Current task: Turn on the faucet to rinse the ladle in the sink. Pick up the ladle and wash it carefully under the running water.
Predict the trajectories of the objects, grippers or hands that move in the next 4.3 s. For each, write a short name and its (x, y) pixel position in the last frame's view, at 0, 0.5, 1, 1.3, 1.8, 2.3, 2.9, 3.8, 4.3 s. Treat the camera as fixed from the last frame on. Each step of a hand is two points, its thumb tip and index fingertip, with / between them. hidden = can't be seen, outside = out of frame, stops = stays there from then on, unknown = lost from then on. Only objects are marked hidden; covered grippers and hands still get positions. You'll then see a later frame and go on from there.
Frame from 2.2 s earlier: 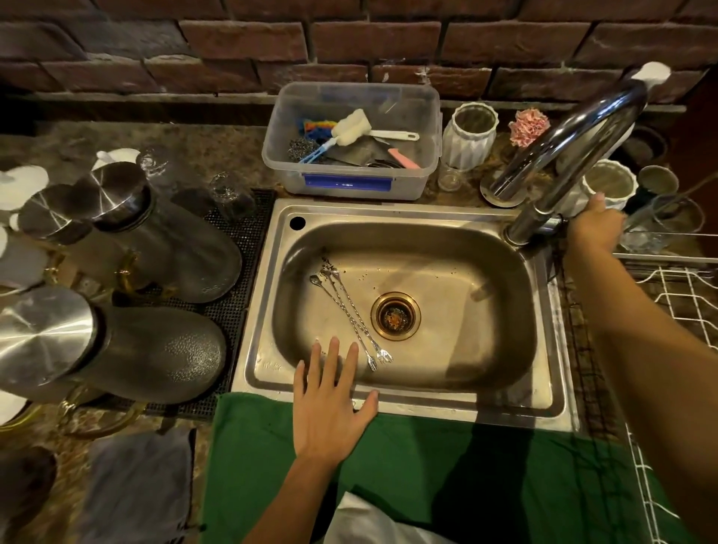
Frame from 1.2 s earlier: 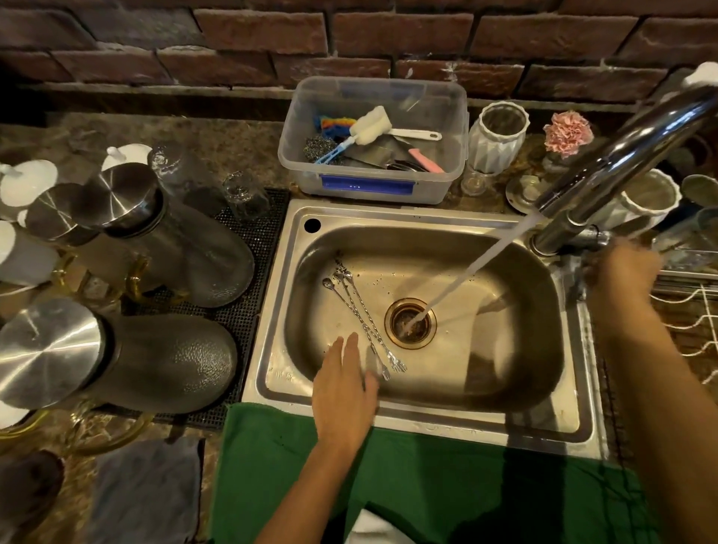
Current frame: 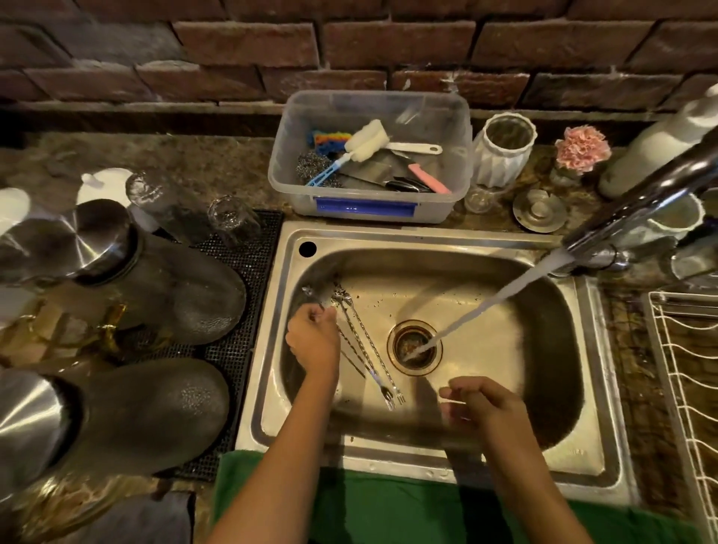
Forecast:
long twisted metal bar spoon: (351, 345) (476, 383) (530, 385) (545, 384) (555, 378) (559, 376) (570, 378) (542, 337) (538, 334)
left hand: (331, 311)/(331, 315) (431, 347)/(436, 353) (454, 320)/(468, 327) (468, 320)/(474, 320) (462, 316)/(468, 309) (463, 314)/(469, 311) (474, 319)/(481, 316) (449, 314)/(447, 314) (442, 326)/(446, 324)
right hand: (464, 392)/(446, 391) (539, 366)/(476, 375) (557, 394)/(542, 390) (550, 390)/(543, 377) (561, 379)/(546, 368) (569, 377)/(554, 368) (581, 380)/(567, 372) (538, 330)/(527, 318) (486, 319)/(475, 314)

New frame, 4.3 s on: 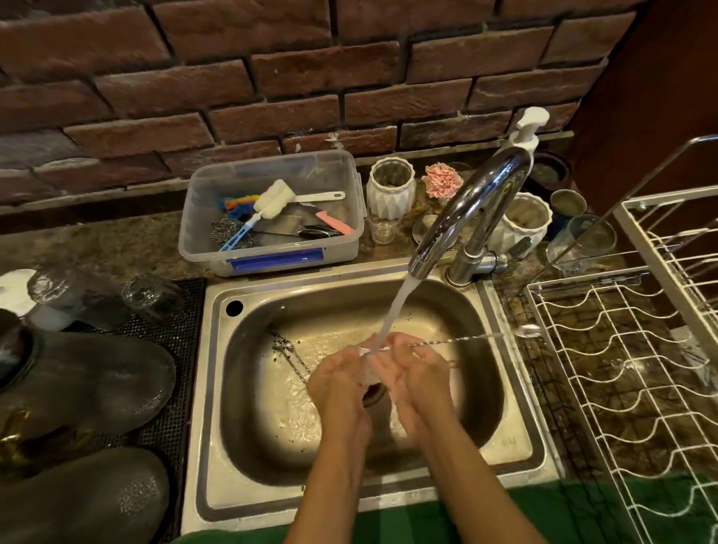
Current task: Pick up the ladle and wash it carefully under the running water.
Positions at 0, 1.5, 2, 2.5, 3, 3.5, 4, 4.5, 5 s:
long twisted metal bar spoon: (443, 342) (292, 376) (288, 379) (315, 353) (323, 351) (294, 365) (378, 341) (376, 343) (461, 351)
left hand: (360, 354)/(363, 352) (236, 408)/(222, 394) (216, 404)/(211, 400) (340, 351)/(341, 345) (358, 348)/(355, 342) (329, 354)/(328, 348) (366, 337)/(370, 334) (392, 339)/(384, 332) (393, 342)/(394, 331)
right hand: (396, 339)/(386, 337) (384, 329)/(370, 334) (359, 350)/(353, 346) (388, 338)/(376, 338) (384, 331)/(377, 326) (366, 333)/(355, 333) (457, 320)/(443, 315) (460, 324)/(443, 321) (553, 345)/(531, 342)

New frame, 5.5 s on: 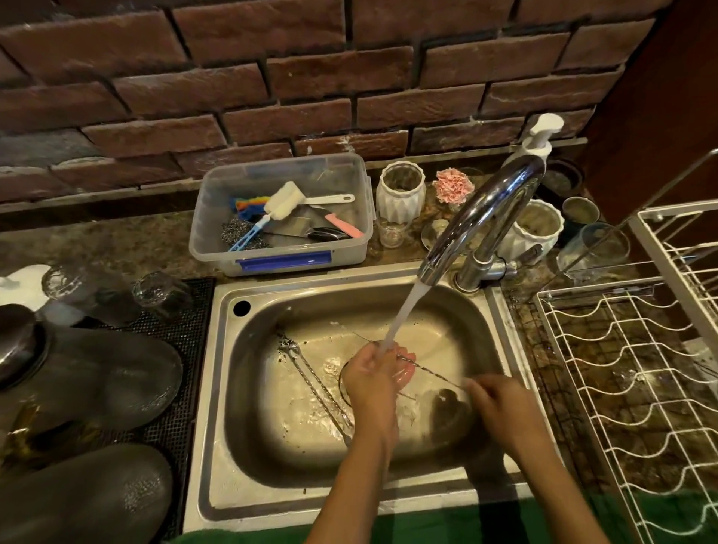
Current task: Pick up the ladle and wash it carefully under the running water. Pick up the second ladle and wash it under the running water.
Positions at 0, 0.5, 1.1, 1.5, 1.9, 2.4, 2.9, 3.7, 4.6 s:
long twisted metal bar spoon: (411, 362) (384, 364) (395, 363) (409, 374) stops
long twisted metal bar spoon: (314, 393) (314, 393) (314, 391) (317, 388) (384, 389) (455, 386) (466, 388) (469, 386) (484, 376)
left hand: (392, 348)/(399, 345) (363, 370)/(374, 370) (310, 378)/(304, 381) (306, 380)/(306, 379) (367, 379)/(369, 382) (363, 340)/(366, 334) (379, 341)/(386, 337) (376, 332)/(393, 326) (396, 338)/(394, 324)
right hand: (465, 382)/(462, 397) (386, 394)/(384, 400) (403, 389)/(403, 386) (397, 392)/(391, 401) (397, 391)/(388, 387) (471, 392)/(461, 389) (481, 396)/(471, 390) (484, 401)/(472, 384) (501, 383)/(491, 377)

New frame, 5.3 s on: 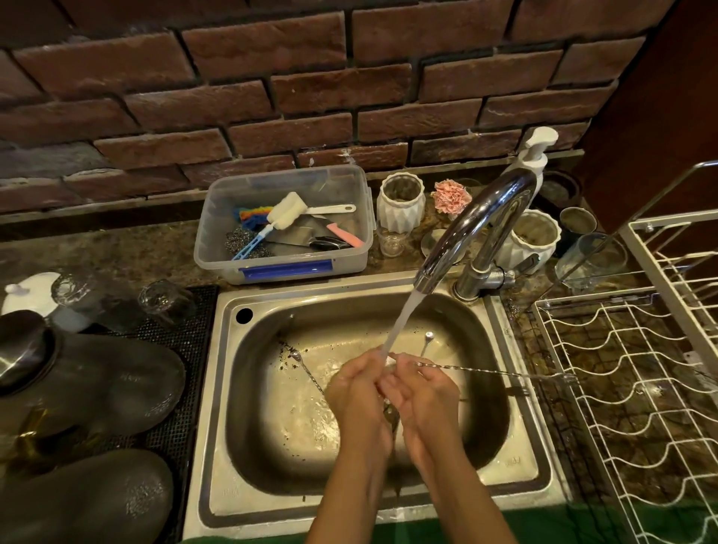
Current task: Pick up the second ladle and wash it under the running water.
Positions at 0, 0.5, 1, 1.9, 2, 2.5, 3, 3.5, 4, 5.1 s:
long twisted metal bar spoon: (477, 370) (413, 355) (393, 358) (317, 374) (314, 374) (381, 361) (386, 360) (422, 355) (444, 357) (316, 364)
left hand: (379, 358)/(385, 353) (329, 367)/(329, 359) (316, 378)/(316, 368) (246, 401)/(247, 392) (238, 400)/(237, 391) (307, 390)/(302, 376) (311, 382)/(308, 372) (359, 352)/(362, 348) (354, 348)/(381, 347) (291, 362)/(304, 356)
right hand: (400, 359)/(390, 358) (414, 349)/(408, 349) (364, 355)/(356, 356) (391, 344)/(382, 345) (410, 339)/(398, 337) (354, 361)/(343, 363) (402, 349)/(394, 351) (453, 358)/(445, 346) (488, 351)/(472, 345) (397, 351)/(378, 354)

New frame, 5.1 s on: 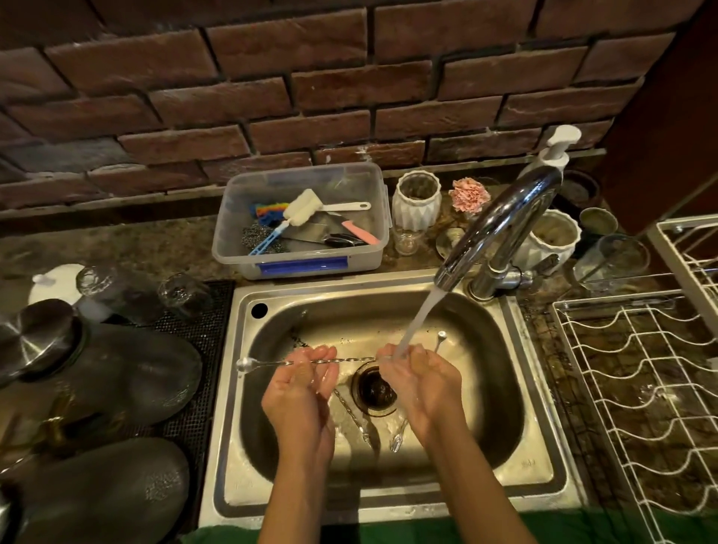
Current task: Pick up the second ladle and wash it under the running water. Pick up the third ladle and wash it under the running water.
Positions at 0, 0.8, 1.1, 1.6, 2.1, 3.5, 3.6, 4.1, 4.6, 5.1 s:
long twisted metal bar spoon: (331, 360) (414, 376) (417, 379) stops
long twisted metal bar spoon: (339, 397) (339, 397) (338, 375) (334, 374) (344, 370) (475, 396) (477, 396) (482, 392) (478, 391) (488, 383)
left hand: (307, 356)/(320, 351) (381, 371)/(383, 375) (341, 383)/(342, 391) (332, 379)/(324, 380) (339, 383)/(338, 379) (396, 357)/(393, 346) (399, 359)/(396, 348) (388, 346)/(393, 343) (383, 344)/(392, 344) (393, 343)/(402, 341)
right hand: (412, 348)/(393, 352) (419, 405)/(409, 410) (423, 398)/(422, 399) (419, 393)/(423, 396) (361, 416)/(354, 419) (492, 402)/(479, 401) (493, 401)/(479, 400) (493, 396)/(478, 396) (489, 402)/(477, 397) (495, 402)/(487, 390)

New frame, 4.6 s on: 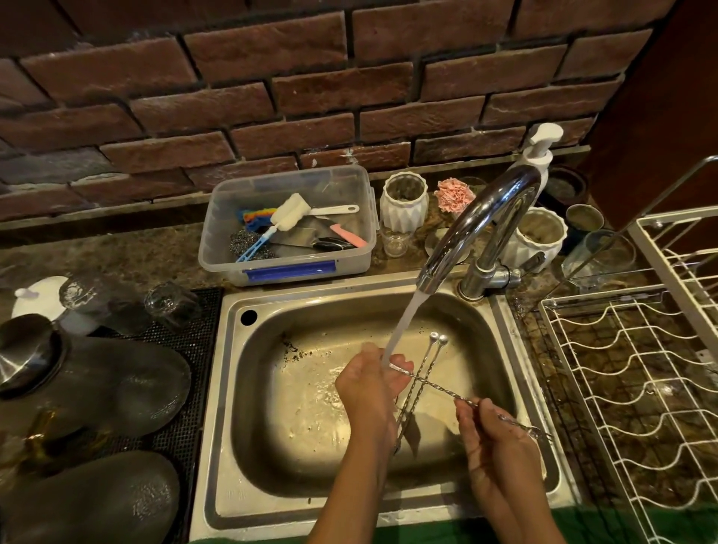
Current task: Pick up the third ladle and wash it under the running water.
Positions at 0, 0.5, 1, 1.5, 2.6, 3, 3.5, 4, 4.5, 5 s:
long twisted metal bar spoon: (455, 396) (465, 389) (470, 384) (459, 365) (384, 361) (345, 371) (319, 379) (352, 368) (383, 358) (408, 377)
left hand: (372, 348)/(381, 347) (382, 346)/(392, 344) (392, 351)/(399, 349) (370, 363)/(378, 359) (309, 390)/(312, 392) (271, 400)/(270, 402) (248, 410)/(245, 411) (287, 394)/(286, 393) (314, 369)/(315, 365) (373, 345)/(383, 352)
right hand: (479, 403)/(467, 398) (485, 403)/(477, 391) (510, 389)/(495, 391) (401, 356)/(387, 358) (344, 369)/(340, 368) (380, 351)/(370, 353) (383, 341)/(363, 351) (417, 333)/(405, 334) (433, 342)/(422, 341) (447, 395)/(449, 415)

